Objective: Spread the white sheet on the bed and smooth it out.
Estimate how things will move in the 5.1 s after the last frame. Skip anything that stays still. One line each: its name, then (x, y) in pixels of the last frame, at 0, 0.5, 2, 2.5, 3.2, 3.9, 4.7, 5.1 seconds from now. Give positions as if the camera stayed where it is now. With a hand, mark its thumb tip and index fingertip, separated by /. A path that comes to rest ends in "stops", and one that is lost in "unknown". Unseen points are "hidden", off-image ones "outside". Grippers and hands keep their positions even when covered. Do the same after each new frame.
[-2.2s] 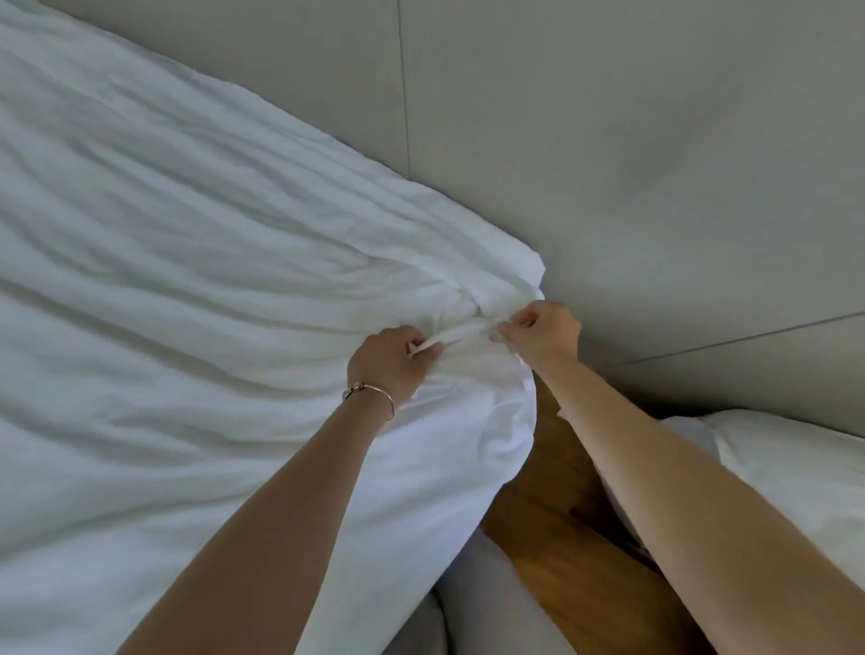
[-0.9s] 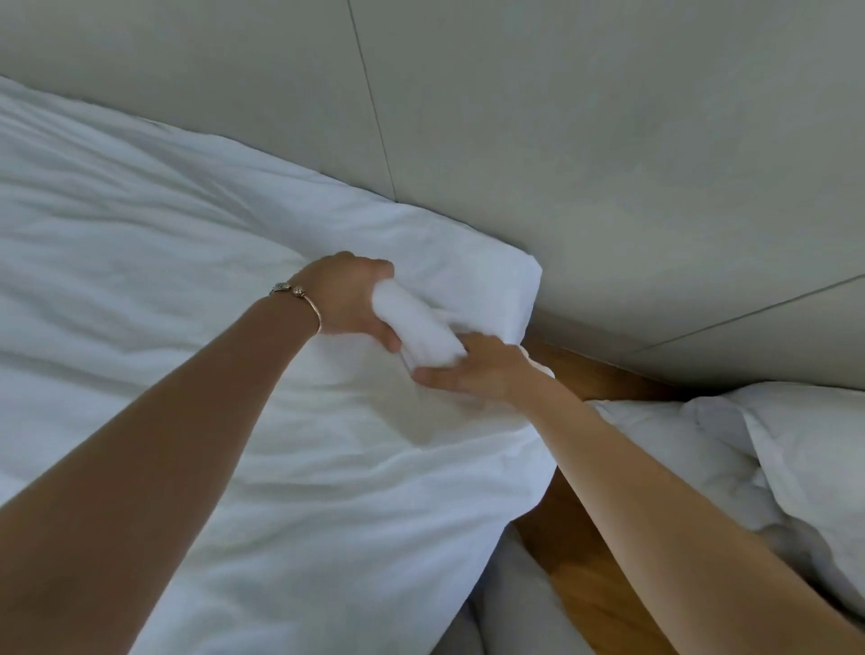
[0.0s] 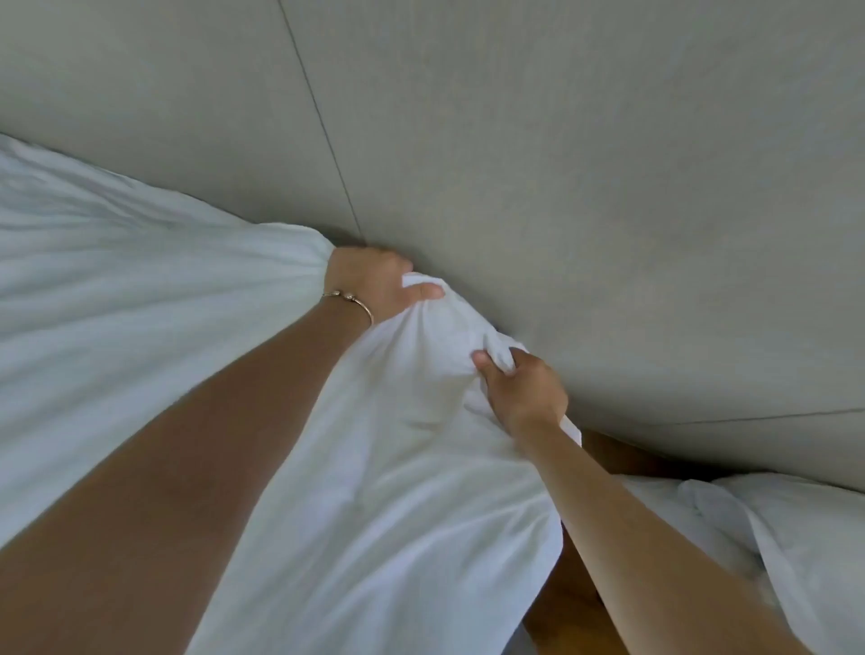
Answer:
white bed sheet: (324, 419) (348, 404) (188, 377) (133, 317) (110, 328) outside outside outside
left hand: (442, 288)/(392, 288) (442, 282)/(383, 288) (204, 296)/(209, 242) (127, 130)/(121, 176) (115, 237)/(70, 206) (3, 205)/outside outside (44, 290)/(10, 271)
right hand: (480, 349)/(498, 379) (507, 309)/(519, 327) (221, 278)/(258, 228) (206, 195)/(243, 201) (198, 262)/(206, 233) outside/(18, 157) (27, 190)/(11, 172) (91, 285)/(76, 264)

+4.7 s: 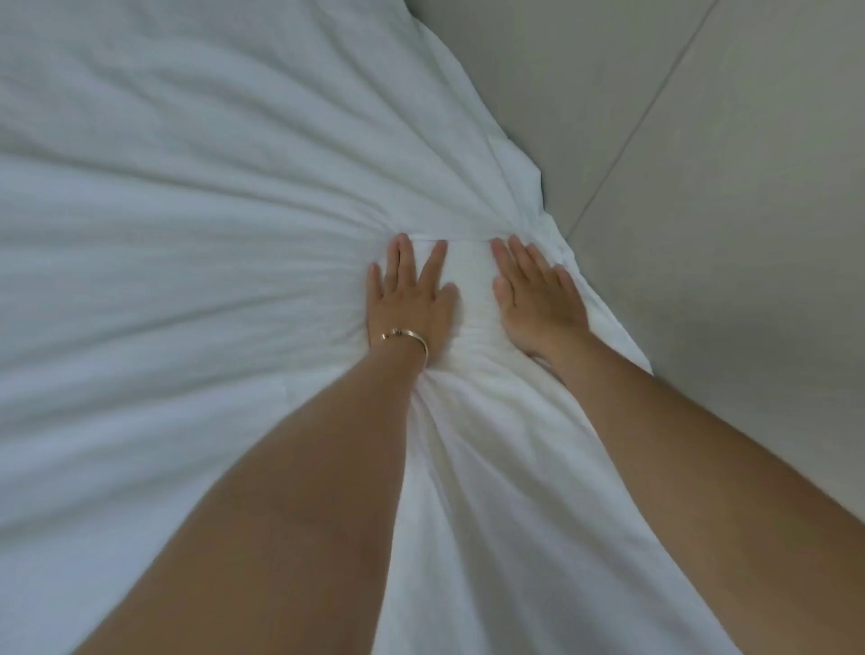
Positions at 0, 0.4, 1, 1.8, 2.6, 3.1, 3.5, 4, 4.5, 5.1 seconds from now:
white bed sheet: (270, 311) (280, 527) outside outside hidden hidden hidden outside outside outside
left hand: (448, 284)/(437, 238) (482, 499)/(459, 421) outside outside unknown
right hand: (507, 280)/(504, 244) (537, 540)/(525, 467) outside outside unknown

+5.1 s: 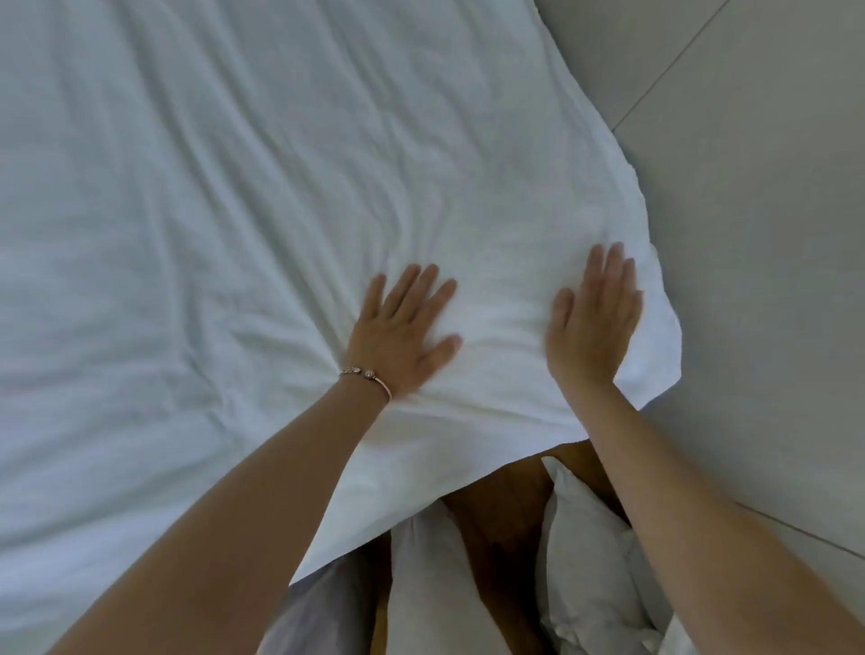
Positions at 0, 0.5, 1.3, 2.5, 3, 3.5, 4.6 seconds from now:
white bed sheet: (297, 257) (39, 379) outside outside outside outside outside
left hand: (454, 337)/(446, 283) (83, 573)/(88, 512) outside outside outside outside outside
right hand: (575, 290)/(603, 253) (332, 442)/(368, 407) outside outside outside outside outside

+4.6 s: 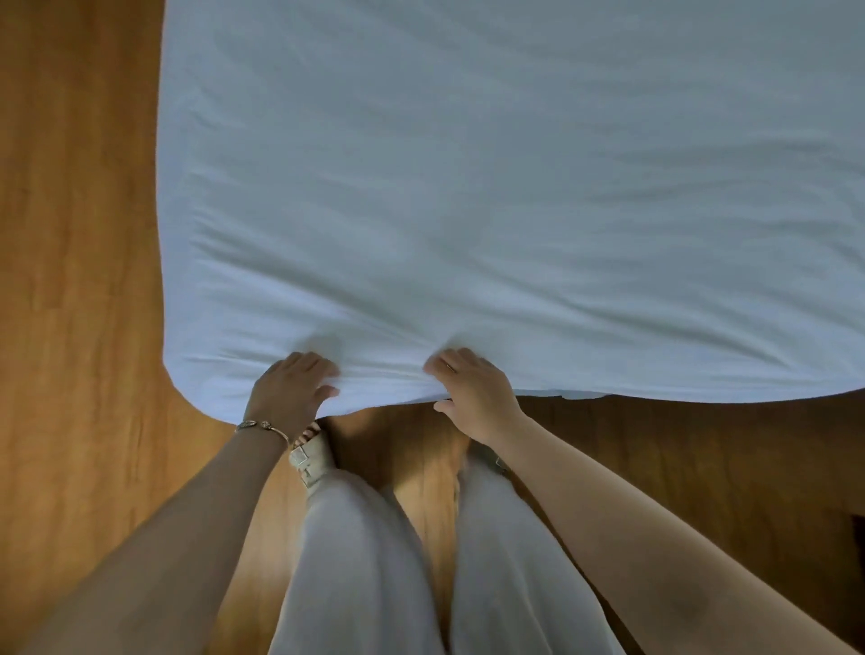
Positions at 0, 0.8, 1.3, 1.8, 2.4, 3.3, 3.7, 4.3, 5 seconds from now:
white bed sheet: (507, 203) (371, 173) (348, 174) (315, 133) (329, 11) outside outside outside outside
left hand: (329, 392)/(331, 378) (249, 374)/(260, 380) (222, 338)/(225, 347) (217, 262)/(253, 233) (233, 44)/(264, 25) outside outside outside outside
right hand: (439, 408)/(431, 373) (298, 361)/(318, 371) (256, 350)/(268, 358) (262, 244)/(283, 215) (252, 204)/(301, 217) outside outside outside outside

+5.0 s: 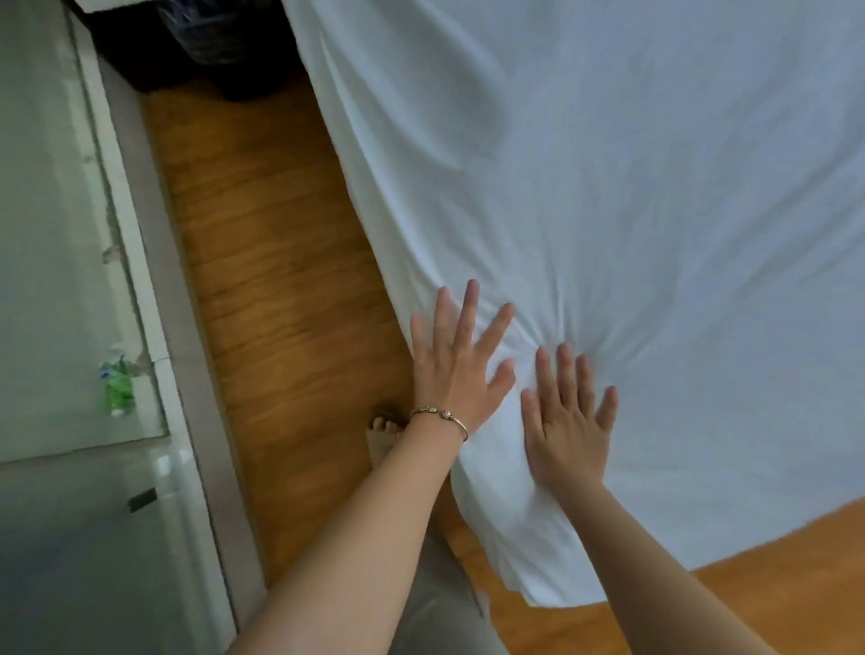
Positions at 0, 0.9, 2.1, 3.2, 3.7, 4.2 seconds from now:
white bed sheet: (608, 257) outside outside outside outside outside
left hand: (509, 361)/(503, 303) (403, 42)/outside outside/(281, 5) outside outside outside
right hand: (535, 392)/(551, 349) (403, 96)/(428, 79) (304, 50)/(309, 58) outside outside outside

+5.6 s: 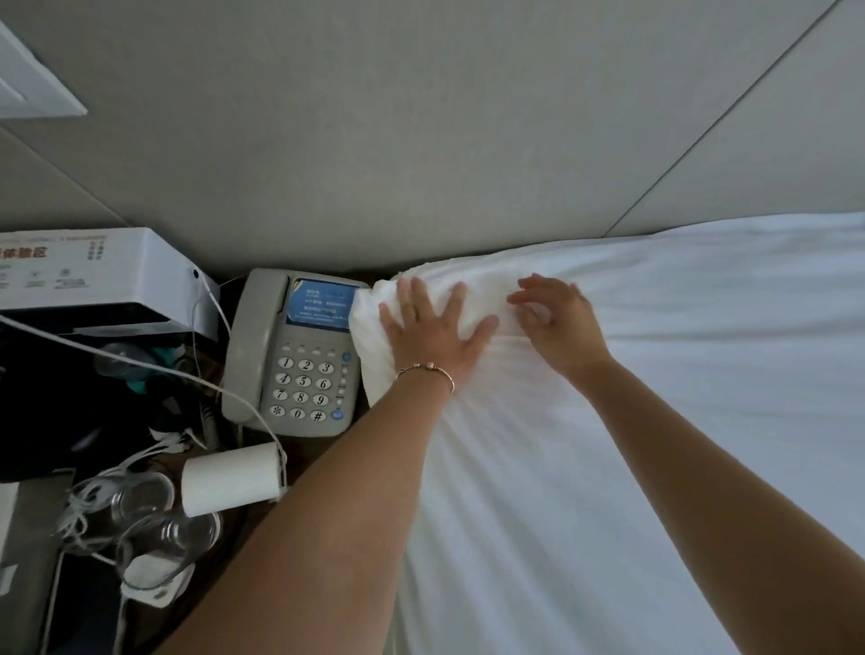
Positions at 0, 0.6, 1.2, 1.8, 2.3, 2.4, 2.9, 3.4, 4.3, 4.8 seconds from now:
white bed sheet: (622, 419) (614, 418) (693, 445) (655, 428) (630, 417) (644, 442) outside outside outside outside
left hand: (489, 321)/(459, 288) (509, 324)/(461, 288) (492, 310)/(457, 278) (452, 277)/(426, 268) (415, 270)/(424, 264) (479, 329)/(488, 312) (530, 587)/(564, 537) outside outside outside
right hand: (513, 312)/(512, 289) (542, 311)/(557, 277) (567, 383)/(581, 337) (499, 320)/(502, 316) (469, 321)/(469, 308) (500, 368)/(518, 338) outside/(563, 627) outside outside outside

